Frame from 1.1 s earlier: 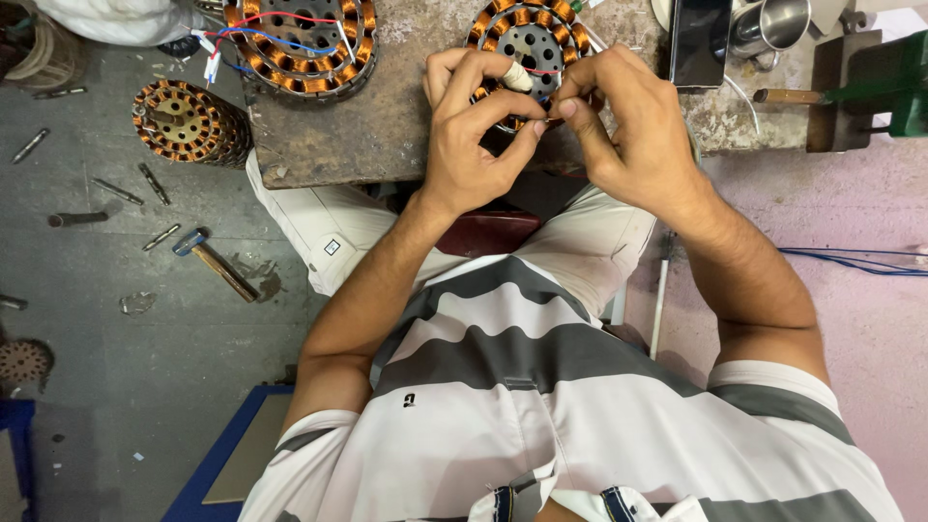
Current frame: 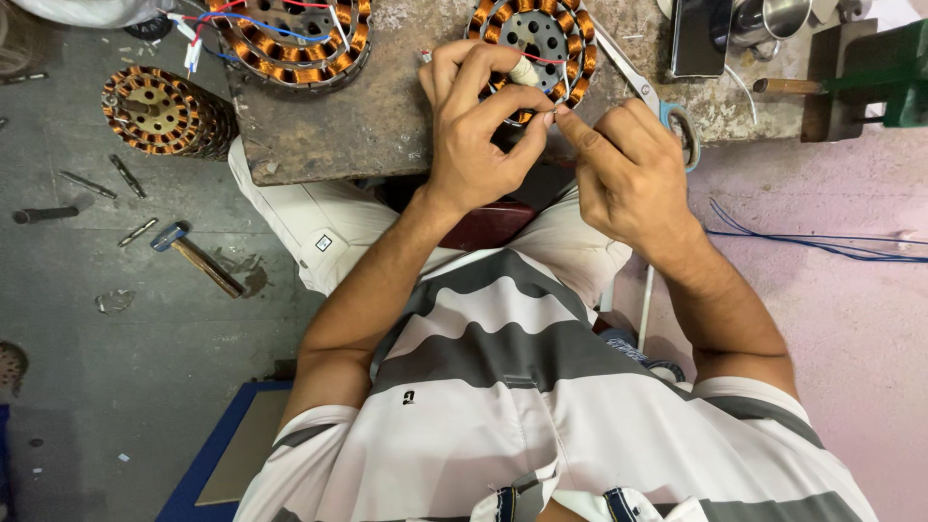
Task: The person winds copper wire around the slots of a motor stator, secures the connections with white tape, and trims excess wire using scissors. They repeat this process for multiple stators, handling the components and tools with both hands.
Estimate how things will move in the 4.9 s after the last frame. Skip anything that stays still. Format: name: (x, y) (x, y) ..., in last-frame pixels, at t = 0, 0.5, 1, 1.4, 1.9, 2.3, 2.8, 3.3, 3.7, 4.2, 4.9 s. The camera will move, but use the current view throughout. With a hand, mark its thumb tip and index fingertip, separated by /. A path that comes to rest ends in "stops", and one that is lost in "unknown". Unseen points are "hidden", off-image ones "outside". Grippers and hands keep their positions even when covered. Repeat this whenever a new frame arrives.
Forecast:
right hand: (590, 151)/(560, 110) (600, 139)/(570, 118) (579, 98)/(587, 96) (567, 144)/(574, 138) (568, 142)/(573, 140) (573, 117)/(578, 118) (573, 129)/(579, 131) (572, 133)/(577, 131) (580, 108)/(588, 110) (574, 116)/(582, 118) (575, 132)/(582, 134)

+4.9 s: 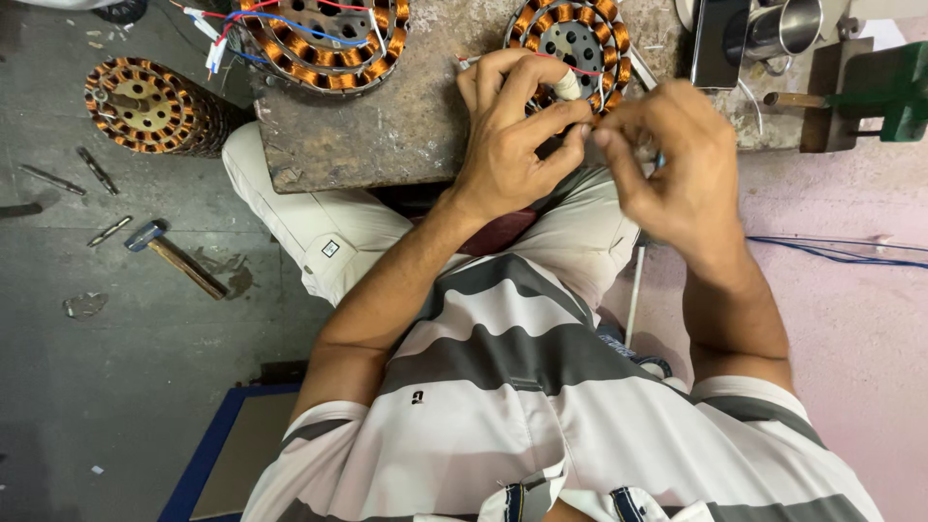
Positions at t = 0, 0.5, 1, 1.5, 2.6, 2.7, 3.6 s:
right hand: (605, 134)/(614, 136) (606, 126)/(614, 131) (613, 117)/(623, 120) (608, 140)/(616, 141) (613, 117)/(623, 118) (609, 127)/(617, 127) (609, 103)/(623, 103)

